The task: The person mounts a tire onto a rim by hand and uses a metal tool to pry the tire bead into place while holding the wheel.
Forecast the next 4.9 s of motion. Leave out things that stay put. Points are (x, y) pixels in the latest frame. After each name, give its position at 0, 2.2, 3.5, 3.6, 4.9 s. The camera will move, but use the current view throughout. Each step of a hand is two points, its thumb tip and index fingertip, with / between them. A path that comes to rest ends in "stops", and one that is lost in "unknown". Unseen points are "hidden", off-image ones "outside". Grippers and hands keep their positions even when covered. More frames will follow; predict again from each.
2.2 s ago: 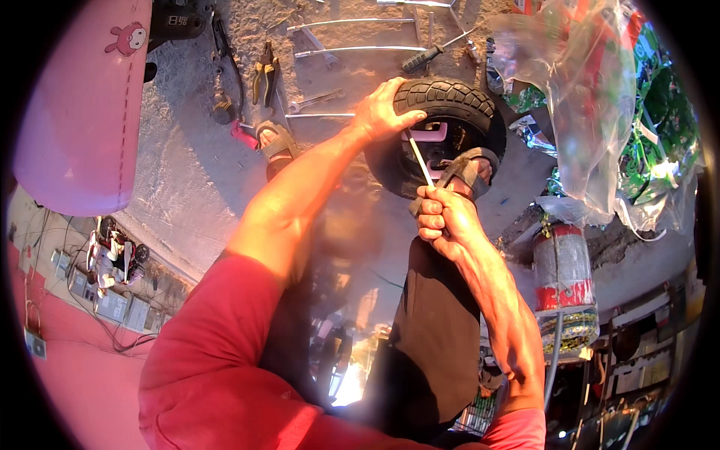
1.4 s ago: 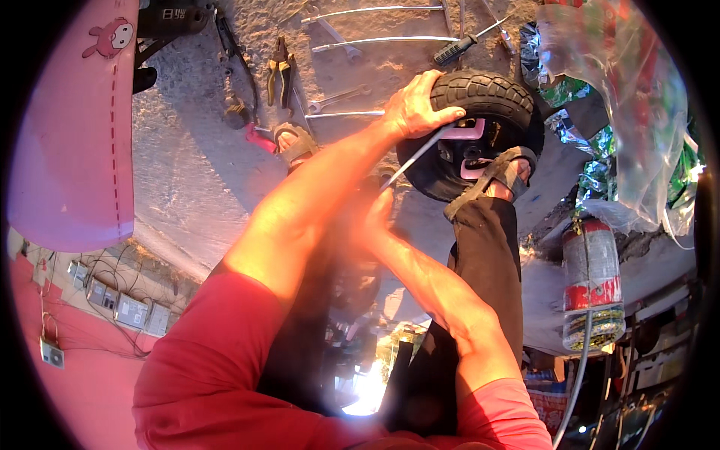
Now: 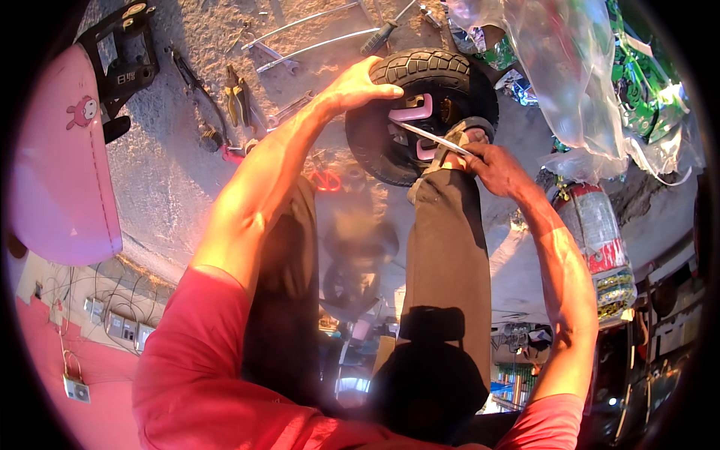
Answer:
metal tire lever: (439, 141) (426, 144) (363, 166) (359, 163) hidden
left hand: (400, 91)/(384, 63) (403, 86)/(391, 61) (392, 87)/(385, 63) (391, 87)/(385, 66) (400, 65)/(377, 53)
right hand: (465, 156)/(460, 154) (439, 164)/(438, 167) (344, 189)/(339, 186) (332, 185)/(329, 182) (327, 171)/(322, 166)

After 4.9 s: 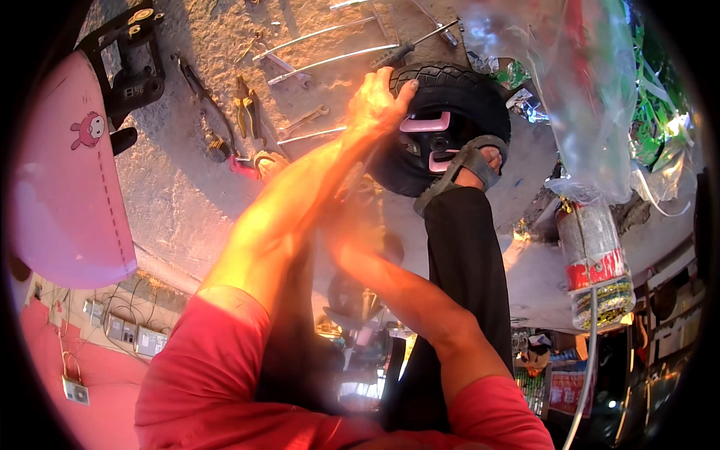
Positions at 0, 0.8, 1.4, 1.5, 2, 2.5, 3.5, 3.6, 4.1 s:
metal tire lever: hidden (399, 171) (456, 215) (480, 174) (449, 165) (453, 146) (438, 138) (441, 140) (446, 138)
right hand: (338, 188)/(332, 183) (388, 195)/(380, 191) (451, 263)/(440, 261) (476, 241)/(462, 238) (480, 178)/(491, 184) (476, 154)/(483, 149) (456, 139)/(475, 134) (456, 141)/(477, 136) (463, 139)/(485, 133)

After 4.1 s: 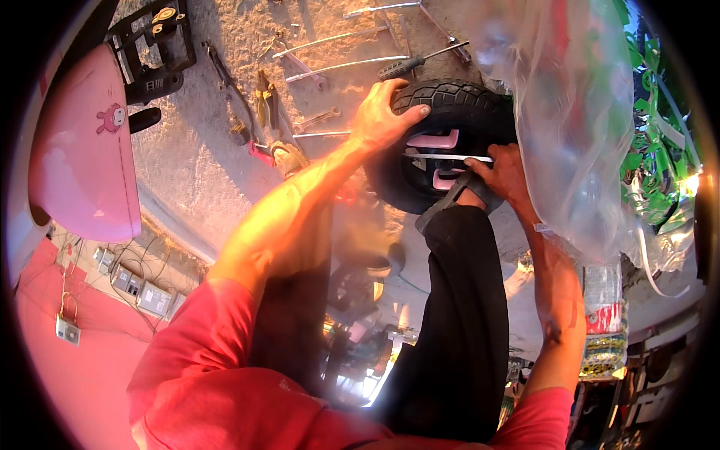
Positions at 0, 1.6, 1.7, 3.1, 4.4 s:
metal tire lever: (452, 157) (460, 147) (460, 147) (454, 146) (439, 183)
left hand: (426, 112)/(402, 82) (414, 144)/(387, 101) (409, 141)/(389, 101) (402, 126)/(378, 88) (423, 100)/(400, 78)
right hand: (469, 162)/(494, 158) (477, 158)/(501, 158) (474, 156)/(498, 157) (461, 156)/(485, 157) (452, 196)/(445, 209)

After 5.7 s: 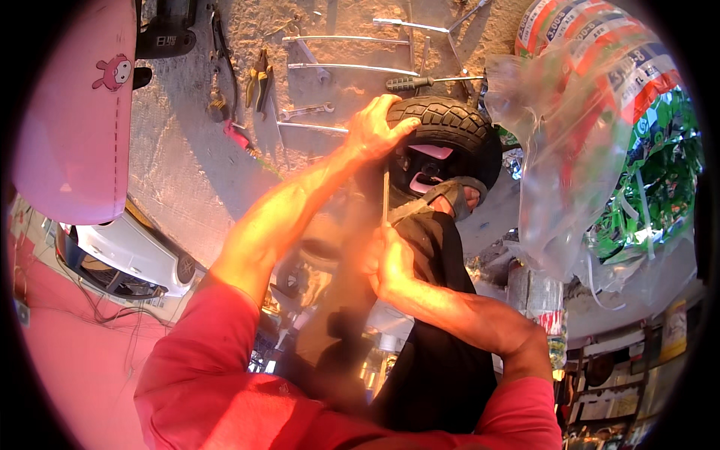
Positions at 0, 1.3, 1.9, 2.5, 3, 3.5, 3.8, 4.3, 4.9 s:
black tire on a black and pink rim: (433, 156) (424, 159) (424, 161) (425, 170) (426, 159) (422, 168) stops
metal tire lever: (386, 205) (354, 184) (436, 212) (443, 225) (456, 192) (451, 208) (445, 190) (438, 176) (439, 172)
left hand: (413, 122)/(396, 99) (417, 118)/(403, 94) (414, 122)/(393, 95) (397, 144)/(363, 114) (378, 149)/(369, 129) (383, 155)/(370, 130) (389, 153)/(379, 129) (387, 153)/(384, 135) (386, 158)/(385, 139)
right hand: (382, 226)/(376, 235) (311, 200)/(303, 206) (439, 257)/(445, 260) (464, 250)/(468, 245) (482, 224)/(484, 218) (484, 238)/(485, 226) (474, 209)/(482, 206) (470, 185)/(486, 190) (461, 180)/(482, 181)

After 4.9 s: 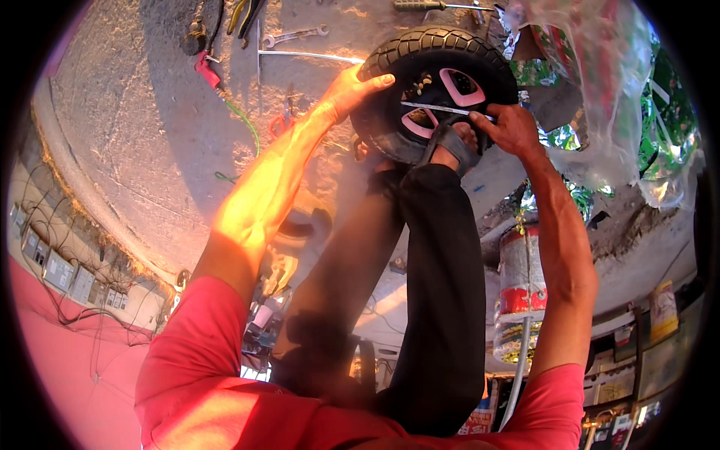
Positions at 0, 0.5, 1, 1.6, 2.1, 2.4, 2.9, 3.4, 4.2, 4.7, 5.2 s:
black tire on a black and pink rim: (434, 96) (435, 91) (437, 89) (435, 88) (433, 84) (432, 84) (432, 82) (436, 85) (438, 82) (438, 79) (434, 77)
metal tire lever: (446, 109) (444, 109) (441, 119) (426, 132) (442, 119) (436, 103) (478, 104) (444, 99) (447, 106) (442, 107) (415, 119)
left hand: (391, 79)/(387, 68) (403, 70)/(372, 43) (422, 54)/(389, 23) (412, 55)/(386, 29) (404, 54)/(379, 32) (413, 52)/(384, 26) (414, 51)/(382, 24) (422, 47)/(392, 25) (421, 39)/(397, 23) stops
right hand: (473, 116)/(492, 124) (465, 120)/(488, 134) (465, 132)/(458, 153) (447, 150)/(431, 155) (466, 124)/(465, 137) (469, 108)/(483, 120) (519, 112)/(535, 132) (479, 115)/(489, 131) (480, 133)/(466, 146) (473, 127)/(466, 136) (424, 148)/(410, 152)

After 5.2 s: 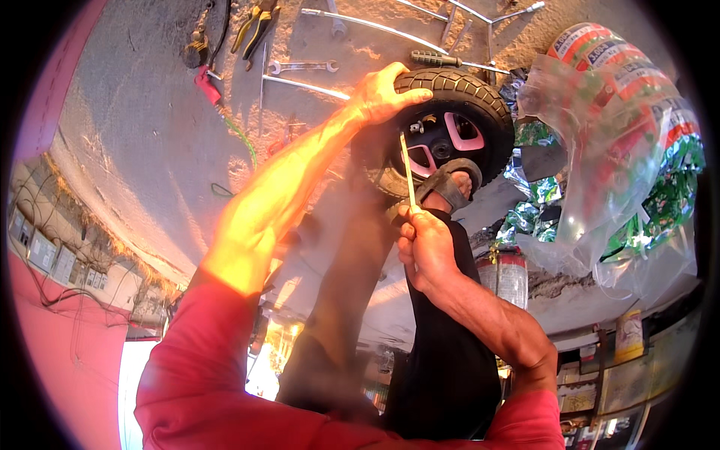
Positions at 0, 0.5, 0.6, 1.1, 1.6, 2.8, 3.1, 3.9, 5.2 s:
black tire on a black and pink rim: (434, 134) (434, 135) (436, 135) (438, 134) (439, 137) (438, 135) (440, 139) (446, 148) (450, 167)
metal tire lever: (409, 180) (421, 185) (416, 184) (399, 180) (414, 181) (517, 21) (524, 62) (528, 122) (468, 190)
left hand: (429, 96)/(406, 73) (423, 97)/(405, 75) (424, 96)/(406, 76) (423, 97)/(404, 78) (430, 96)/(398, 77) (398, 96)/(384, 92) (398, 93)/(382, 92) (399, 125)/(370, 106) (408, 158)/(391, 133)
right hand: (414, 209)/(401, 211) (438, 206)/(435, 217) (430, 202)/(425, 218) (396, 208)/(393, 223) (418, 204)/(415, 220) (495, 25)/(498, 41) (515, 92)/(517, 104) (525, 150)/(523, 154) (489, 207)/(496, 204)

